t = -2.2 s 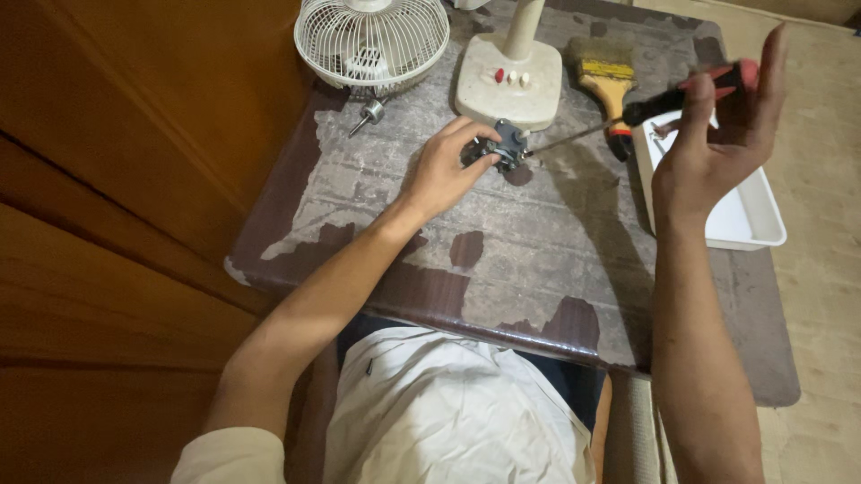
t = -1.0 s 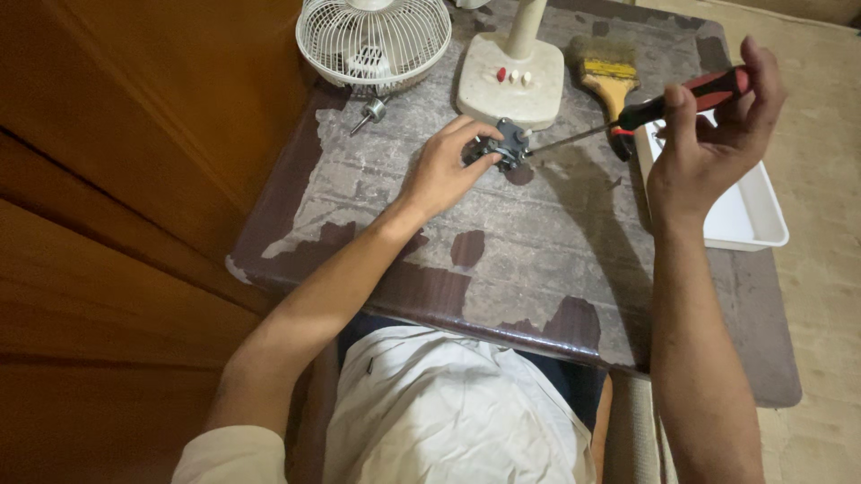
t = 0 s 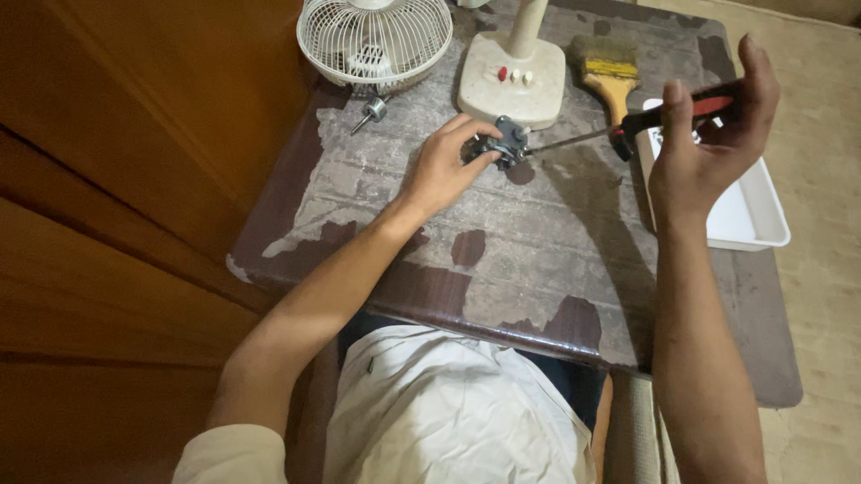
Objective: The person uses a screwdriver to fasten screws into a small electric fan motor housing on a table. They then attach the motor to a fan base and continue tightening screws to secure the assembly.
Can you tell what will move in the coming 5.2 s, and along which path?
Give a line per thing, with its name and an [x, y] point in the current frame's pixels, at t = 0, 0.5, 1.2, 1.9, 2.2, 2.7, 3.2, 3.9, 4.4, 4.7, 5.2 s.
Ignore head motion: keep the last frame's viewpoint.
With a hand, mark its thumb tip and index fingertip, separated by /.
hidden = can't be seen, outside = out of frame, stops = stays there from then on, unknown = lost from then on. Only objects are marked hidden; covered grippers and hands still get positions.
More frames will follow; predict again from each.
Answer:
red and black screwdriver: [642, 121] [641, 115] [640, 118] [636, 114] [635, 106] [632, 111] [636, 109] [626, 104] [637, 105] [634, 107] [599, 123]
right hand: [676, 93]/[752, 54] [732, 83]/[741, 50] [703, 89]/[763, 43] [670, 112]/[753, 55] [681, 102]/[774, 54] [676, 99]/[750, 47] [682, 97]/[771, 53] [660, 95]/[721, 42] [680, 88]/[736, 51] [653, 101]/[700, 79] [587, 123]/[621, 112]

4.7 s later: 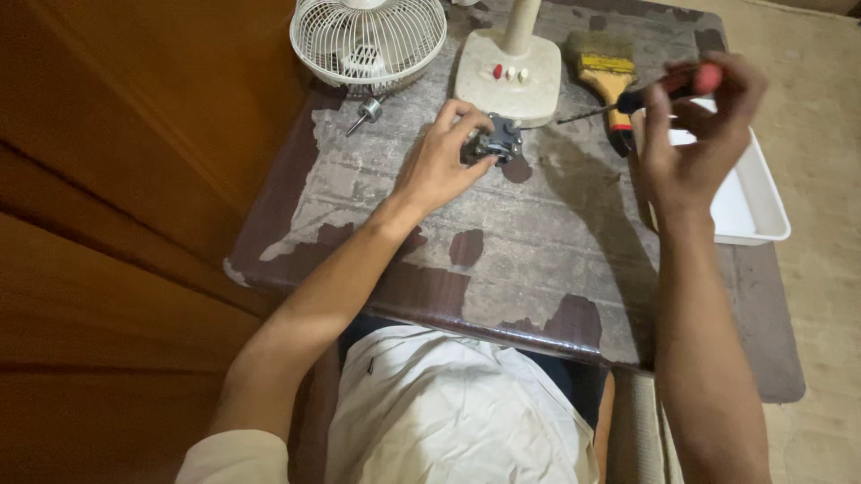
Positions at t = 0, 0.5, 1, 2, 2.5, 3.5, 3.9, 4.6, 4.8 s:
red and black screwdriver: [636, 100] [600, 116] [583, 135] [569, 154] [581, 167] stops
small metal screw: hidden hidden [696, 130] [696, 130] hidden hidden [737, 126] [619, 72] [568, 106]
left hand: [494, 166]/[490, 136] [495, 168]/[500, 127] [493, 168]/[498, 118] [503, 174]/[495, 106] [555, 104]/[560, 81] [696, 144]/[701, 141] [724, 124]/[723, 124] [610, 70]/[617, 34] [563, 108]/[566, 85]
right hand: [655, 94]/[704, 70] [587, 117]/[622, 105] [578, 152]/[600, 120] [553, 165]/[584, 135] [644, 120]/[660, 115] [723, 157]/[734, 150] [742, 128]/[736, 134] [626, 70]/[615, 82] [573, 108]/[562, 112]

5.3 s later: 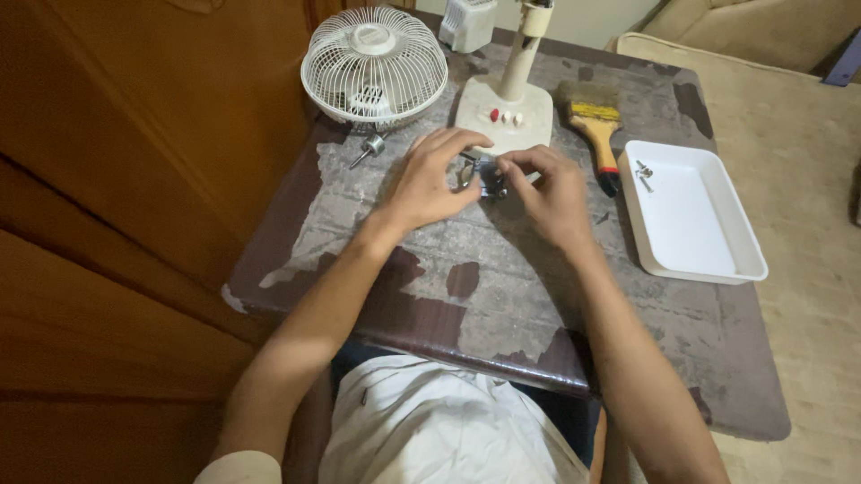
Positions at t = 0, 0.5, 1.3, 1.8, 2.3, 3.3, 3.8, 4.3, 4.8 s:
red and black screwdriver: hidden hidden hidden hidden [548, 190] [634, 122] [601, 147] [597, 150] [592, 143]
left hand: [478, 178]/[487, 141] [459, 202]/[463, 179] [463, 194]/[472, 170] [465, 194]/[473, 169] [467, 197]/[478, 167] [473, 190]/[476, 169] stops
right hand: [506, 166]/[504, 159] [482, 196]/[480, 182] [493, 188]/[488, 175] [488, 190]/[483, 174] [529, 185]/[554, 181] [660, 119]/[722, 109] [632, 129]/[677, 113] [626, 132]/[669, 114] [626, 130]/[686, 92]

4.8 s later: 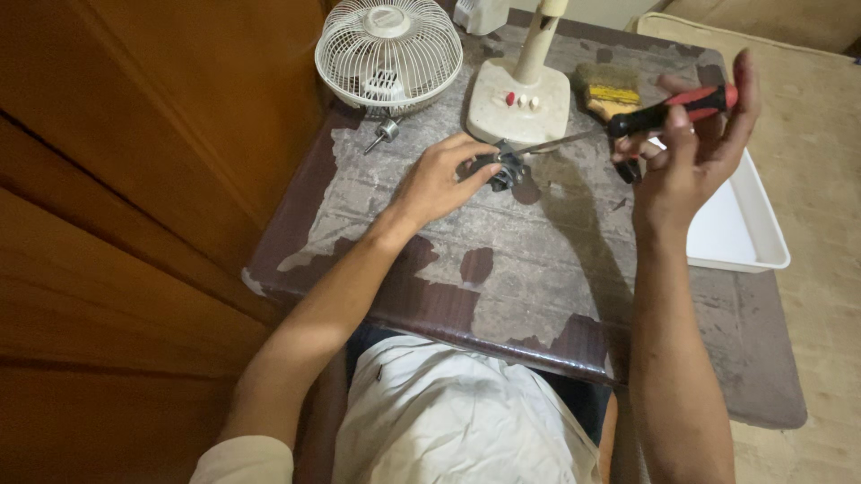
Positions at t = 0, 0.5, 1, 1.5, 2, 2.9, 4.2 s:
right hand: [673, 110]/[745, 68] [680, 113]/[754, 69] [680, 110]/[755, 63] [673, 114]/[772, 64] [668, 108]/[776, 63] [654, 109]/[758, 58] [650, 134]/[746, 83]

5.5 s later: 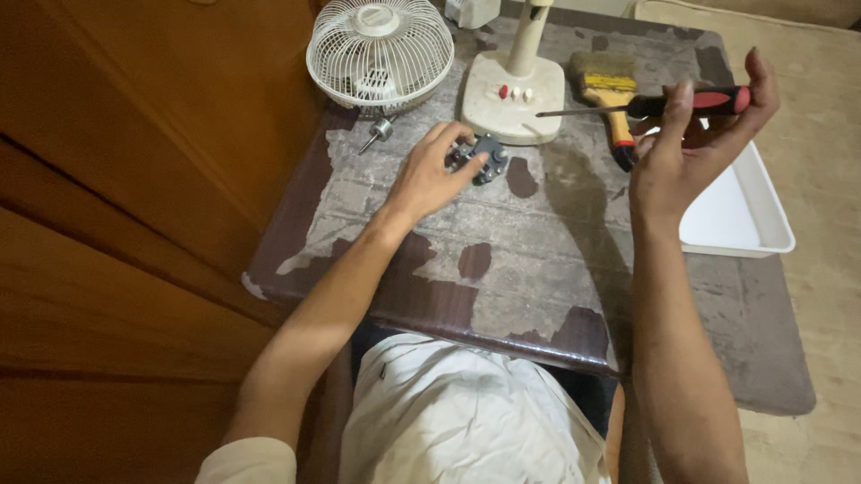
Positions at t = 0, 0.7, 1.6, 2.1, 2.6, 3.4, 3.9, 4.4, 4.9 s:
red and black screwdriver: [644, 106] [618, 123] [603, 124] [594, 123] [605, 129] stops
left hand: [482, 158]/[470, 137] [482, 167]/[466, 148] [489, 163]/[489, 139] [488, 163]/[489, 137] [496, 166]/[499, 142] [492, 163]/[493, 141] stops
right hand: [679, 101]/[747, 61] [652, 97]/[723, 69] [635, 112]/[699, 86] [636, 124]/[706, 83] [634, 99]/[688, 95] [634, 115]/[719, 68] [628, 115]/[710, 71] [629, 121]/[726, 71] [621, 120]/[720, 63]

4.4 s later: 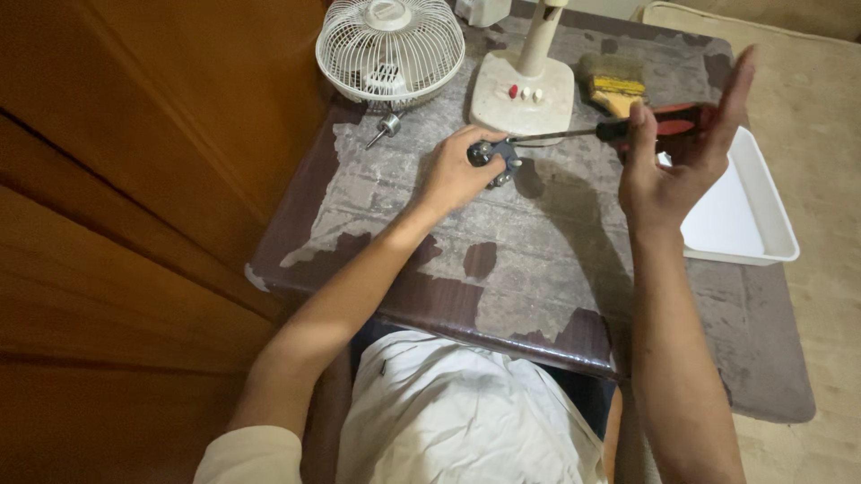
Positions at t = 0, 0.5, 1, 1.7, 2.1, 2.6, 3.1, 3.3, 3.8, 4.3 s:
red and black screwdriver: [615, 130] [617, 130] [618, 128] [631, 128] [641, 137] [641, 143] [636, 142] [619, 146] stops
right hand: [645, 122]/[748, 74] [636, 121]/[744, 65] [655, 111]/[753, 66] [684, 118]/[762, 82] [691, 120]/[761, 77] [694, 125]/[752, 85] [687, 118]/[741, 79] [666, 120]/[714, 85] [661, 122]/[708, 84] [659, 124]/[704, 86]

